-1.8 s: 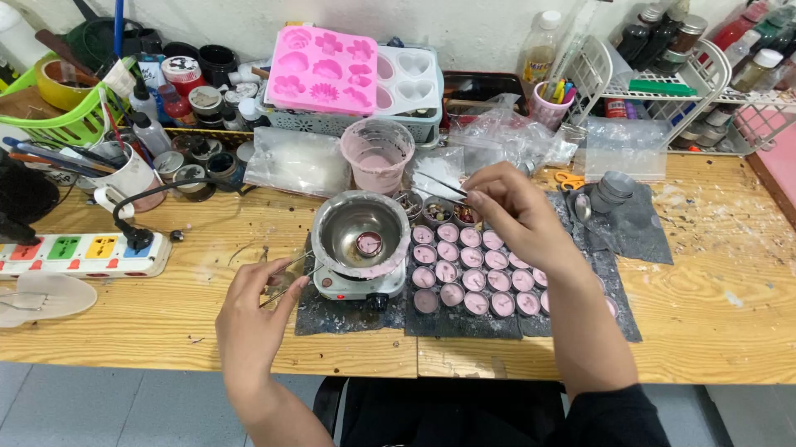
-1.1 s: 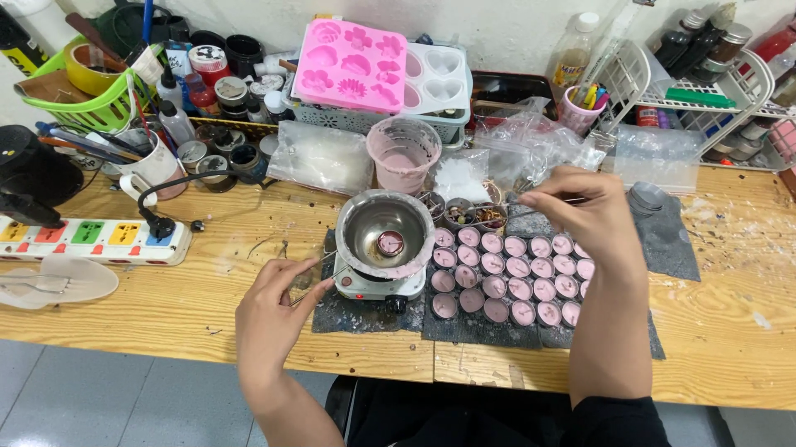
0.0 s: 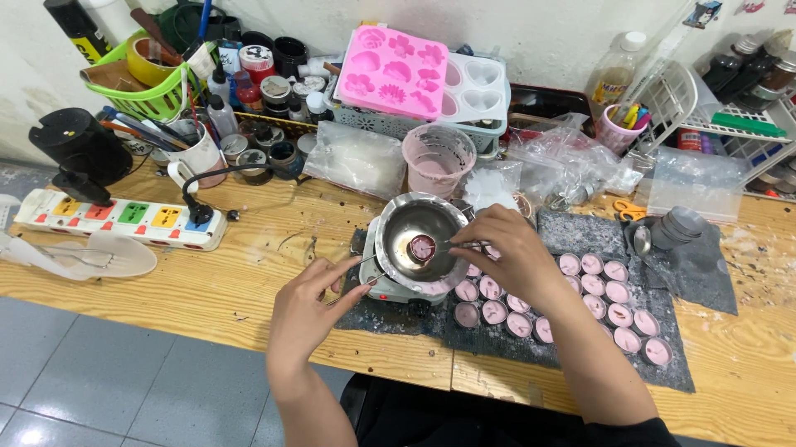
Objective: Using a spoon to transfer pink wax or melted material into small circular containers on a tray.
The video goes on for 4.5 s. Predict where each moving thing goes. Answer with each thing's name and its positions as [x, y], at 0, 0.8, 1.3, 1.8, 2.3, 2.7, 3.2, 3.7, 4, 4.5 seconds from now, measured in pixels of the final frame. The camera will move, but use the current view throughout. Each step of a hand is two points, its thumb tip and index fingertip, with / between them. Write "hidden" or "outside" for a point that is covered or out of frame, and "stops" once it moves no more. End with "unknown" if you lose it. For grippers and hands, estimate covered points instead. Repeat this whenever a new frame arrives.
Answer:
metal tweezers: [458, 245] [455, 243] [456, 235] [462, 254] [481, 279] [488, 277] [493, 279] [495, 278] [537, 251] [714, 267]
metal tealight cup: [422, 247] [423, 251] [423, 253] [428, 262] [438, 262] [443, 260] [448, 261] [450, 262] [491, 240] [659, 255]
right hand: [454, 256]/[457, 243] [445, 253]/[447, 242] [446, 252]/[452, 238] [455, 270]/[463, 263] [480, 292]/[491, 289] [489, 285]/[506, 289] [493, 286]/[507, 291] [491, 282]/[507, 288] [546, 261]/[561, 263] [718, 263]/[735, 273]

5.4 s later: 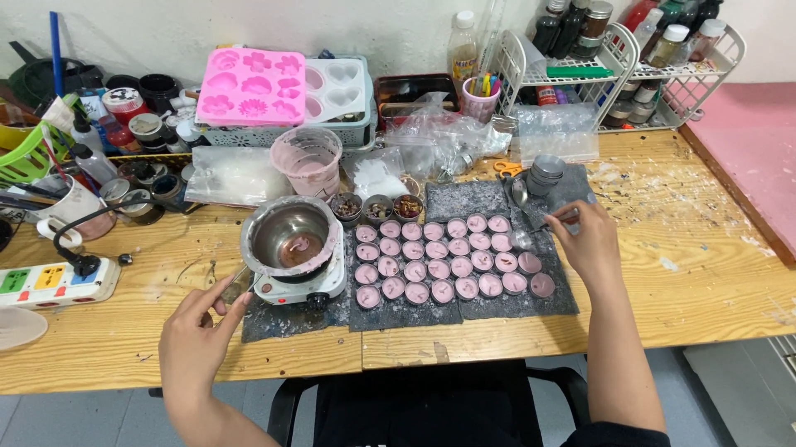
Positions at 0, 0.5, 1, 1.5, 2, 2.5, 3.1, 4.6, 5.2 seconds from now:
metal tweezers: [555, 222] [528, 207] [465, 212] [346, 198] [348, 202] [398, 177] [490, 188] [317, 224] [382, 180]
right hand: [548, 221]/[559, 219] [521, 205]/[525, 200] [474, 210]/[473, 208] [350, 203]/[346, 188] [356, 213]/[343, 197] [397, 188]/[397, 170] [492, 201]/[488, 177] [326, 234]/[322, 229] [394, 189]/[388, 186]

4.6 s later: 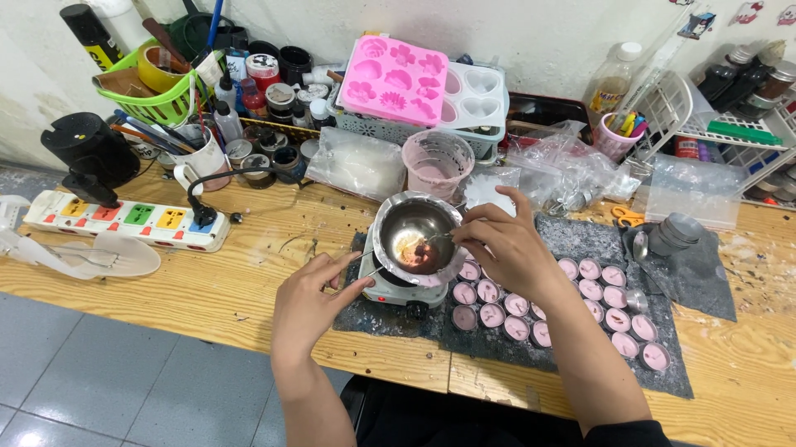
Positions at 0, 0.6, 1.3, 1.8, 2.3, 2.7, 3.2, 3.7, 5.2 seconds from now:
metal tweezers: [453, 233] [535, 206] [564, 243] [568, 231] [513, 240] [514, 240] [542, 225] [448, 226] [473, 228]
pink tealight candle: [475, 249] [475, 249] [475, 249] [475, 249] [475, 249] [476, 247] [490, 226] [424, 242] [412, 246]
right hand: [459, 245]/[457, 240] [545, 218]/[544, 215] [569, 248]/[569, 240] [563, 240]/[568, 227] [510, 244]/[515, 235] [516, 244]/[519, 237] [543, 233]/[549, 220] [448, 238]/[447, 224] [486, 240]/[481, 225]

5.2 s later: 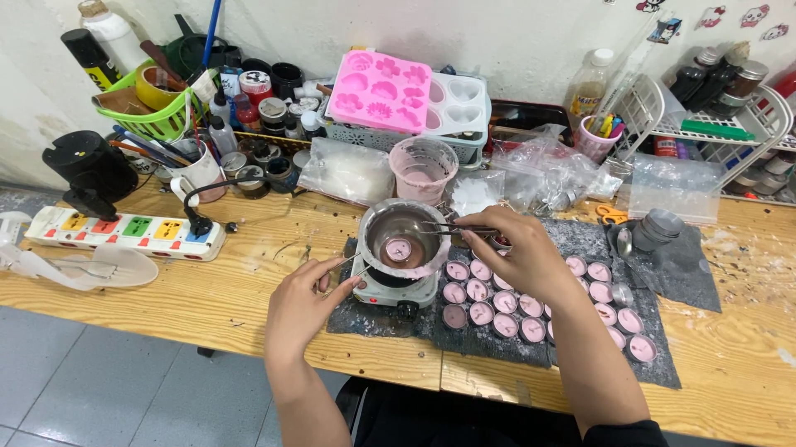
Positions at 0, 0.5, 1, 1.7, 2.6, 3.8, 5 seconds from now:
metal tweezers: [453, 228] [451, 237] [485, 247] [483, 292] stops
metal spoon: [626, 247] [626, 247] [626, 247] [626, 247] [601, 228] [420, 229] [421, 240]
right hand: [464, 238]/[459, 224] [462, 246]/[454, 232] [505, 257]/[502, 244] [567, 279]/[563, 267] [629, 245]/[628, 241] [437, 235]/[436, 226] [447, 245]/[438, 234]

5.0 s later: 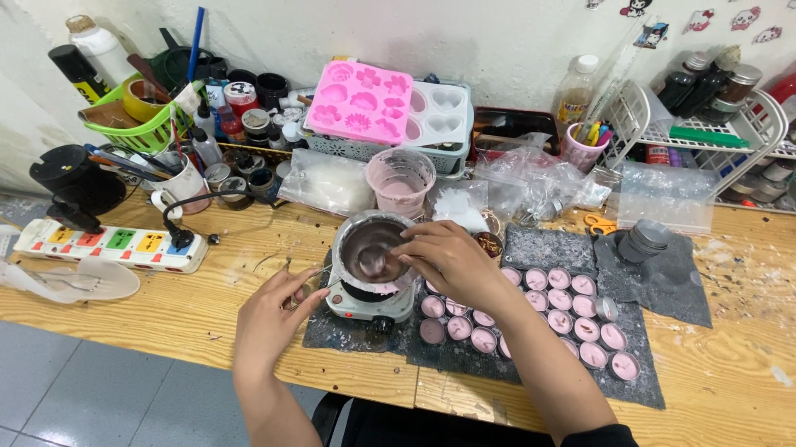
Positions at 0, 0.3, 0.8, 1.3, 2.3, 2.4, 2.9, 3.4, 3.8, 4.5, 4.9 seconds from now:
pink tealight candle: [372, 262] [376, 255] [378, 262] [387, 261] [377, 261] [384, 265] [390, 259] [390, 267] [390, 262] [391, 268] [383, 267]
right hand: [410, 261]/[401, 249] [407, 261]/[400, 249] [410, 263]/[401, 253] [419, 249]/[414, 237] [411, 260]/[406, 252] [414, 258]/[410, 251] [421, 253]/[414, 243] [418, 262]/[414, 253] [415, 262]/[410, 252] [411, 265]/[403, 255] [417, 257]/[411, 248]

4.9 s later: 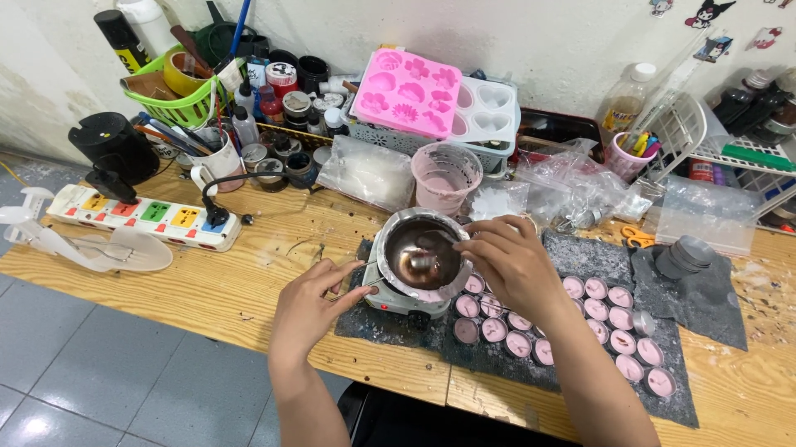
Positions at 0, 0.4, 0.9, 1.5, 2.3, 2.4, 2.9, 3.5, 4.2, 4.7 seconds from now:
pink tealight candle: [420, 263] [424, 274] [423, 265] [411, 260] [416, 268] [416, 267] [419, 244] [430, 252] [416, 251] [416, 250]
metal spoon: [438, 245] [445, 260] [443, 260] [454, 268] [450, 232] [450, 233] [450, 255] [446, 245] [451, 243] [441, 269]
right hand: [467, 257]/[461, 248] [472, 269]/[467, 259] [474, 264]/[471, 257] [484, 228]/[473, 240] [495, 228]/[487, 232] [495, 234]/[487, 237] [474, 240]/[473, 242] [506, 209]/[490, 220] [492, 234]/[486, 235] [484, 221]/[473, 234]

